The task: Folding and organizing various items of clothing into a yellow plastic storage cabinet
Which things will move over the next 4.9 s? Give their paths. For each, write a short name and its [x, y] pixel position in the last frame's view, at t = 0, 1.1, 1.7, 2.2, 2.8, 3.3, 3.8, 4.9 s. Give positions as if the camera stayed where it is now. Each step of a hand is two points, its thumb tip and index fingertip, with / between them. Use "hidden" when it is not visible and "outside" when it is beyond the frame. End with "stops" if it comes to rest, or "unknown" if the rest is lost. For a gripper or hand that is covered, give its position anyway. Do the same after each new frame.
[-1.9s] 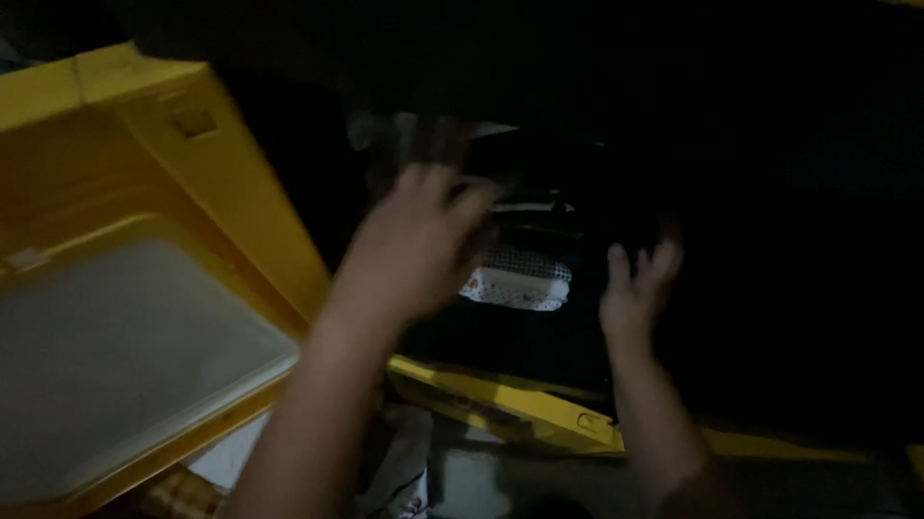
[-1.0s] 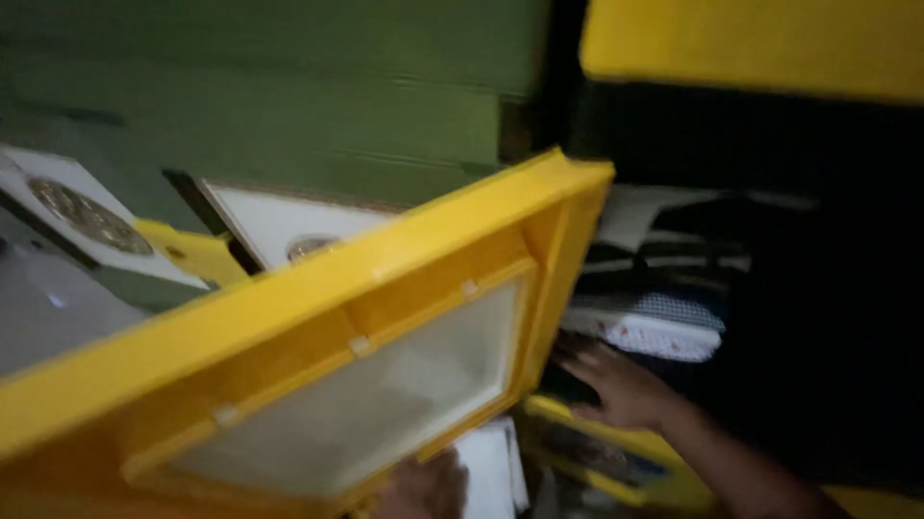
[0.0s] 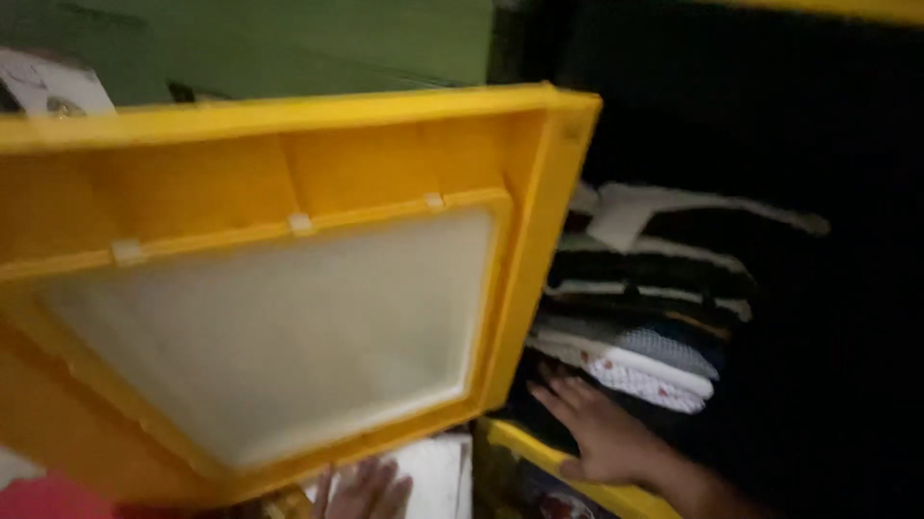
coral red floral scarf: [51, 499] [51, 499] [51, 499] outside outside [542, 471] outside outside
left hand: [397, 512]/[398, 487] outside outside outside outside outside outside outside
right hand: [564, 472]/[539, 388] outside outside outside outside outside outside outside

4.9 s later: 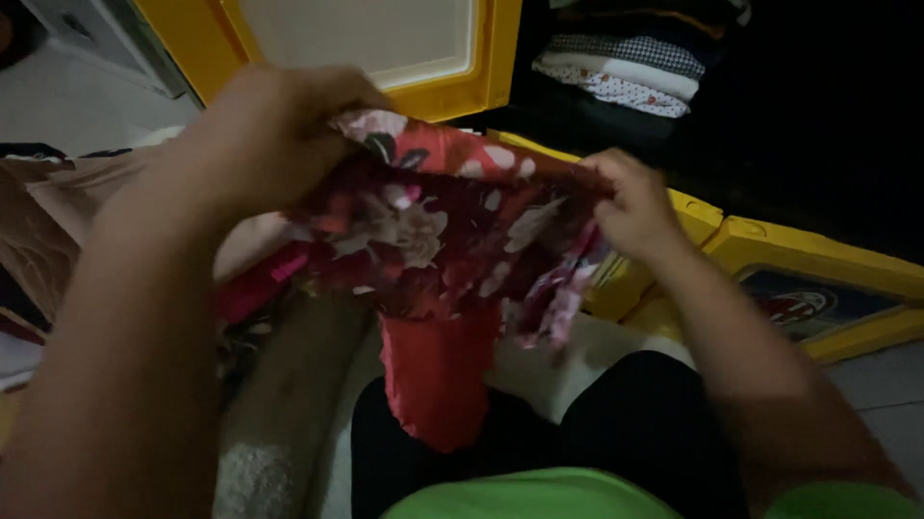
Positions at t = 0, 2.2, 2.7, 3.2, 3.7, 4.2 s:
coral red floral scarf: [448, 245] hidden [291, 432] [359, 441] [363, 452] [402, 455]

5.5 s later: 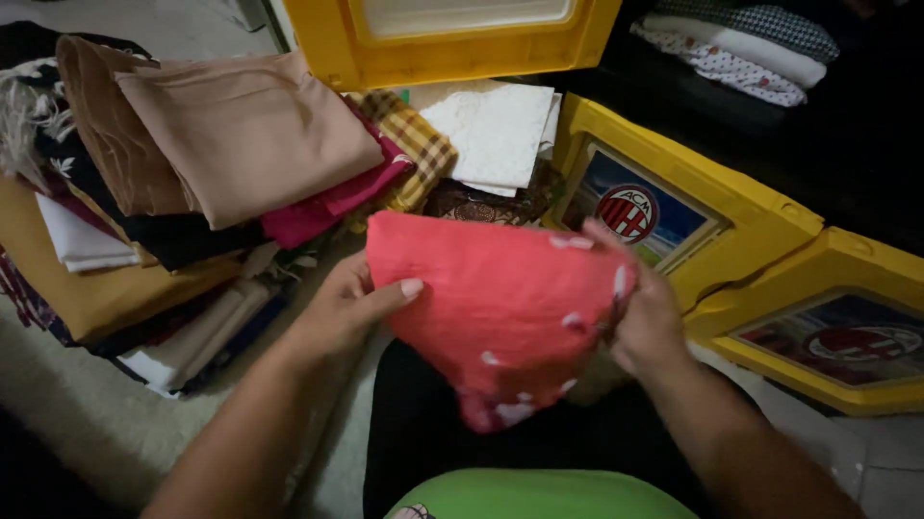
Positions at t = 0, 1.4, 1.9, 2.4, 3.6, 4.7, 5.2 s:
coral red floral scarf: [498, 306] [433, 371] [449, 402] [449, 400] [428, 376] [437, 366] [425, 372]
left hand: [412, 284]/[430, 263] [354, 478]/[394, 451] [329, 493]/[373, 438] [392, 491]/[417, 425] [366, 399]/[373, 394] [438, 399]/[428, 346] [379, 378]/[380, 365]
right hand: [606, 261]/[587, 231] [537, 396]/[503, 379] [541, 407]/[507, 394] [522, 396]/[481, 382] [498, 336]/[506, 333] [444, 385]/[442, 345] [463, 351]/[461, 314]

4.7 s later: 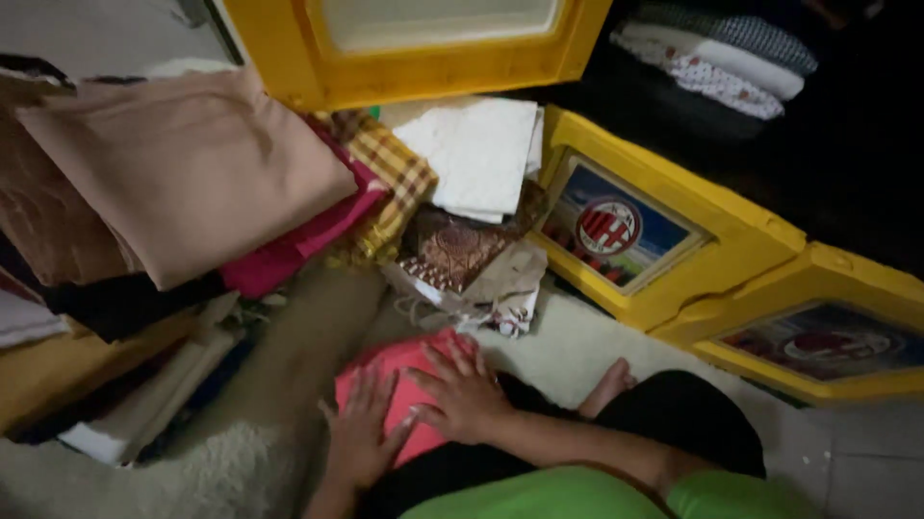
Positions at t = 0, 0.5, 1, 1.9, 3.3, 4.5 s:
coral red floral scarf: [411, 392] [399, 399] [436, 383] outside [787, 160] [787, 160]
pale pinkish-beige scarf: [188, 170] [188, 170] [188, 170] [188, 170] [188, 170] [243, 248]
left hand: [414, 426]/[401, 372] [351, 408]/[350, 392] [373, 384]/[382, 365] [829, 132]/[847, 42] [555, 319]/[576, 286] [358, 398]/[347, 344]
right hand: [420, 412]/[415, 369] [437, 375]/[434, 335] [500, 367]/[488, 340] outside [654, 223]/[667, 195] [403, 291]/[371, 301]

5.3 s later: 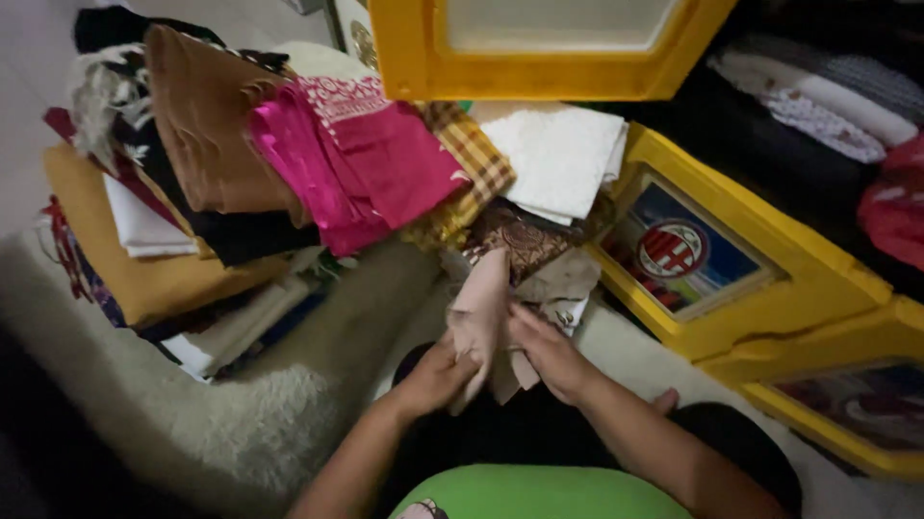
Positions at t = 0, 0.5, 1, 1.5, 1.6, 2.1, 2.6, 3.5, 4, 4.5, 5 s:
pale pinkish-beige scarf: [484, 320] [503, 344] [481, 340] [493, 348] [502, 350] [517, 344] [498, 387] [556, 314] [662, 275] [605, 260] [477, 313]
left hand: [471, 358]/[473, 352] [439, 310]/[466, 322] [459, 315]/[482, 318] [432, 312]/[453, 324] [429, 319]/[444, 336] [423, 355]/[428, 336] [499, 318]/[510, 291] [546, 283]/[539, 277] [457, 302]/[464, 278] [324, 270]/[333, 257] unknown
right hand: [516, 326]/[499, 307] [553, 322]/[550, 284] [548, 327]/[540, 308] [580, 324]/[564, 305] [589, 317]/[580, 304] [612, 295]/[601, 281] [528, 336]/[547, 315] [654, 279]/[627, 258] outside outside [827, 253]/[819, 247]

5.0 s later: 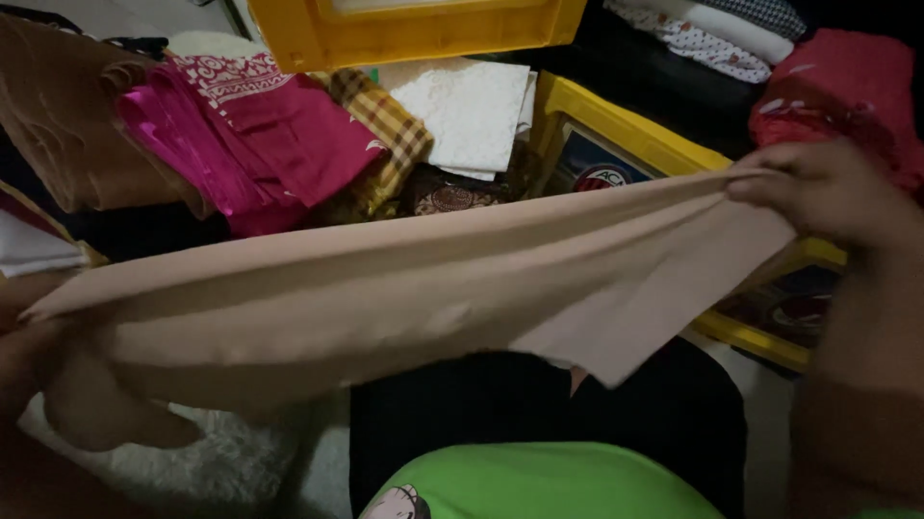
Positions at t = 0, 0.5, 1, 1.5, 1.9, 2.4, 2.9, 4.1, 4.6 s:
pale pinkish-beige scarf: [419, 288] [385, 313] [493, 330] [407, 318] [409, 351] [386, 352] [429, 353] [398, 340] [453, 309]
right hand: [736, 185]/[731, 180] [597, 222]/[592, 214] [490, 293]/[491, 268] [480, 323]/[485, 294] [448, 345]/[438, 307] [484, 321]/[483, 307] [474, 342]/[467, 324] [464, 342]/[467, 333] [565, 253]/[575, 252]

